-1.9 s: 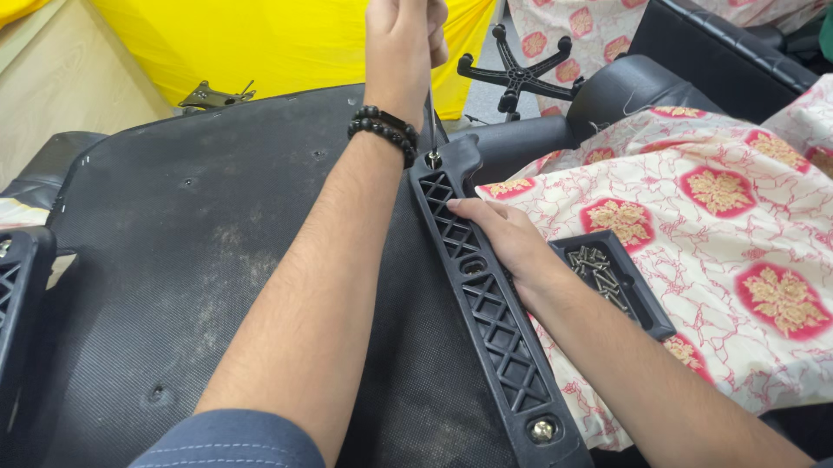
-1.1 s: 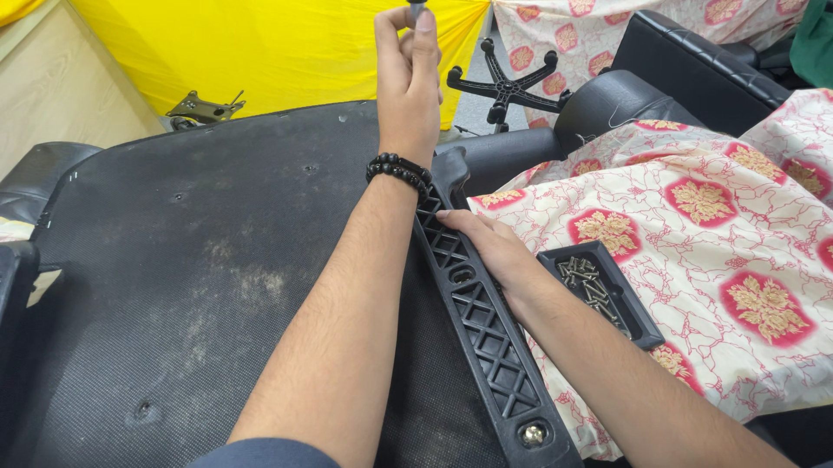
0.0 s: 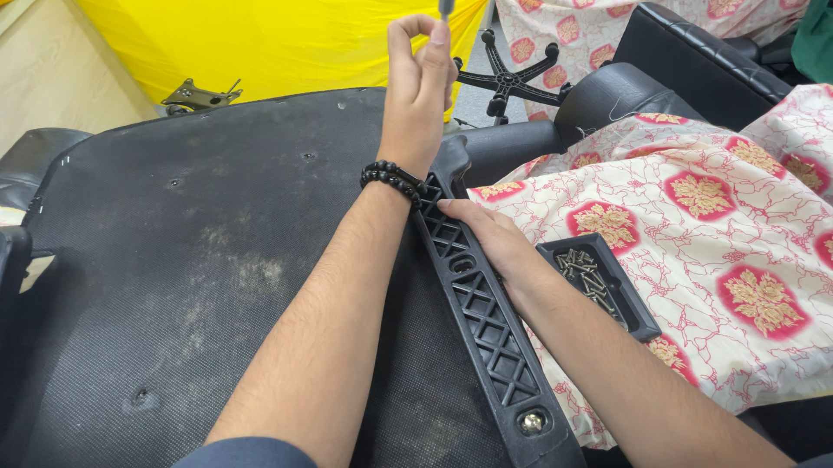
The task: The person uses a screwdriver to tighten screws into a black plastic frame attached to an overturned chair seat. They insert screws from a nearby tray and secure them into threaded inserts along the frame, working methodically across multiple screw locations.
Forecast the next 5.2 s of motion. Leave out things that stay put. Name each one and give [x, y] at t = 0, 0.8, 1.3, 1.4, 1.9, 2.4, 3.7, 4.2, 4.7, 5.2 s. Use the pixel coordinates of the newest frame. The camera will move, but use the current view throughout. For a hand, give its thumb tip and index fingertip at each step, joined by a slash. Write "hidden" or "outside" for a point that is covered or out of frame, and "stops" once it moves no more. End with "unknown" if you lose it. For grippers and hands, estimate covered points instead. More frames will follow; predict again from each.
long screwdriver with black handle: [442, 31] [400, 31] [408, 27] [404, 30] [414, 31] [430, 31] [407, 30] [417, 29] [430, 25] [408, 19]
left hand: [438, 33]/[443, 33] [401, 34]/[421, 43] [409, 33]/[414, 44] [408, 33]/[420, 35] [411, 34]/[446, 43] [422, 28]/[450, 56] [404, 27]/[427, 49] [422, 32]/[433, 30] [433, 25]/[451, 43] [402, 22]/[424, 13]

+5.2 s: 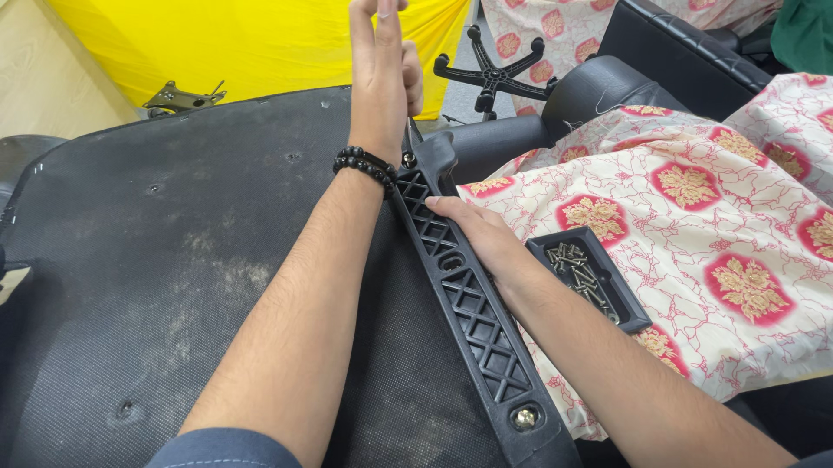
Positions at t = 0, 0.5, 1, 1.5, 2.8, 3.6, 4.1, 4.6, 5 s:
long screwdriver with black handle: [391, 16] [405, 21] [407, 15] [388, 10] [366, 17] [401, 13] [398, 30] [403, 19] [386, 15]
left hand: [384, 20]/[407, 10] [401, 15]/[427, 29] [408, 11]/[419, 1] [390, 10]/[412, 13] [369, 2]/[397, 9] [391, 135]/[388, 122] [429, 170]/[403, 149] [422, 149]/[404, 147] [418, 144]/[404, 145]
right hand: [438, 202]/[425, 216] [438, 201]/[422, 211] [436, 203]/[421, 218] [435, 202]/[420, 220] [465, 172]/[465, 211] outside outside outside outside

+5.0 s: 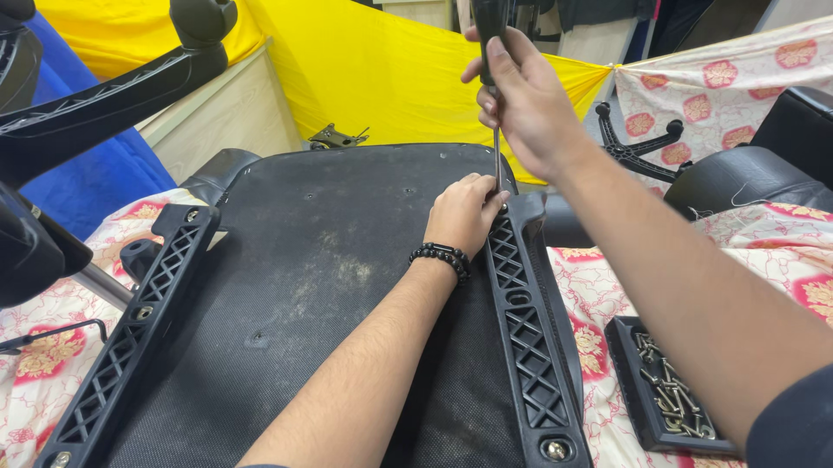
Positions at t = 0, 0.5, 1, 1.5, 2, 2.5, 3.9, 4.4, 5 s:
long screwdriver with black handle: [495, 91] [508, 94] [504, 96] [507, 94] [494, 100] [506, 98] [504, 94] [502, 98] [502, 107]
right hand: [492, 45]/[470, 36] [488, 68]/[491, 54] [516, 57]/[496, 53] [526, 61]/[496, 63] [507, 63]/[479, 69] [506, 72]/[493, 68] [517, 58]/[492, 58] [519, 70]/[493, 84] [529, 49]/[487, 90]

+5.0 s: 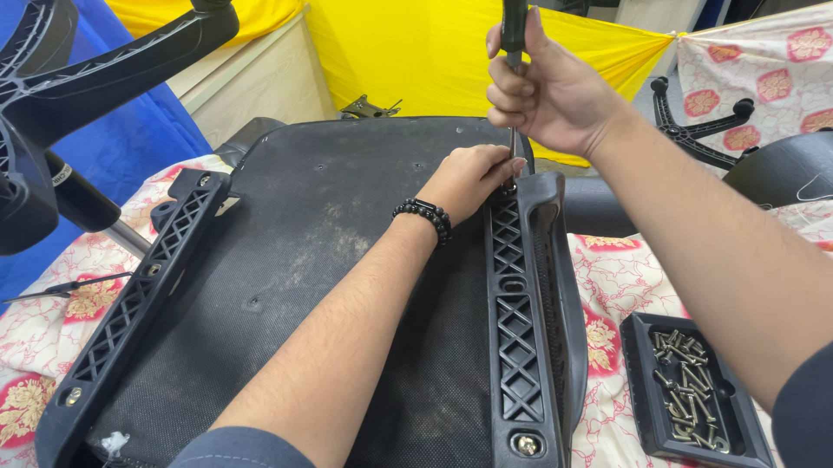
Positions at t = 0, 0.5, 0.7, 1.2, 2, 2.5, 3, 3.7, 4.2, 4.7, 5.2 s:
long screwdriver with black handle: [514, 73] [515, 62] [518, 63] [518, 57] [512, 66] [507, 65] [491, 74] [508, 65] [505, 63] [509, 62] [517, 59]
left hand: [522, 164]/[507, 174] [519, 160]/[504, 155] [518, 162]/[505, 159] [516, 155]/[508, 154] [521, 154]/[502, 162] [521, 152]/[503, 154] [522, 153]/[501, 160] [523, 143]/[502, 149] [514, 149]/[506, 135] [518, 146]/[503, 149] [523, 148]/[511, 150]
right hand: [541, 3]/[494, 53] [529, 18]/[508, 45] [525, 16]/[503, 57] [503, 25]/[498, 43] [531, 25]/[506, 37] [502, 31]/[495, 26] [506, 21]/[451, 64] [531, 12]/[484, 44] [520, 22]/[497, 40] [529, 16]/[503, 36] [546, 15]/[506, 24]

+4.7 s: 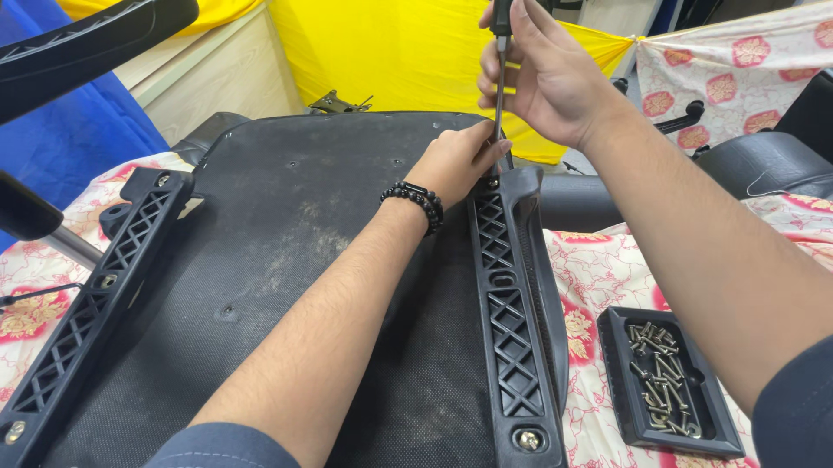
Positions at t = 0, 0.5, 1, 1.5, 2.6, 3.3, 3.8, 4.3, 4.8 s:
long screwdriver with black handle: [501, 57] [509, 54] [497, 51] [509, 50] [500, 52] [510, 57] [519, 56] stops
left hand: [509, 143]/[493, 146] [513, 145]/[500, 147] [506, 145]/[492, 152] [505, 138]/[496, 135] [507, 144]/[493, 150] [509, 145]/[501, 149] [498, 177]/[501, 162] [515, 140]/[500, 137] [514, 143]/[502, 148]
right hand: [526, 9]/[497, 30] [541, 9]/[499, 18] [518, 5]/[490, 15] [501, 2]/[489, 36] [466, 3]/[479, 38] [487, 22]/[490, 0] [527, 18]/[524, 5] [533, 19]/[528, 9] [513, 34]/[528, 12]

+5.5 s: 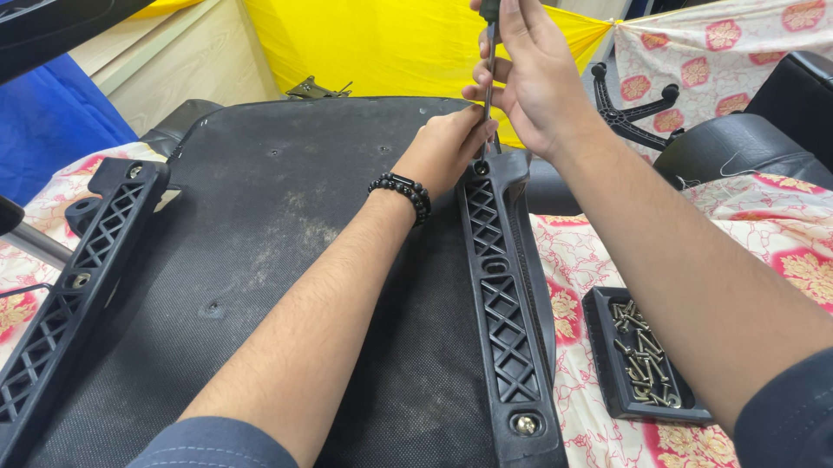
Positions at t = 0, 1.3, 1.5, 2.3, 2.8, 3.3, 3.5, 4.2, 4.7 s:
long screwdriver with black handle: [492, 42] [490, 47] [487, 46] [502, 47] [456, 49] [497, 40] [482, 41] [485, 44] [446, 47]
left hand: [493, 125]/[482, 132] [494, 114]/[478, 122] [491, 114]/[479, 101] [492, 112]/[496, 113] [483, 106]/[467, 112] [495, 109]/[499, 81] [485, 106]/[491, 94] [496, 73]/[487, 124] [466, 68]/[480, 120]
right hand: outside [576, 64]/[582, 65] [500, 216]/[482, 226] [485, 209]/[478, 218] [484, 209]/[476, 221] [485, 208]/[477, 218] stops

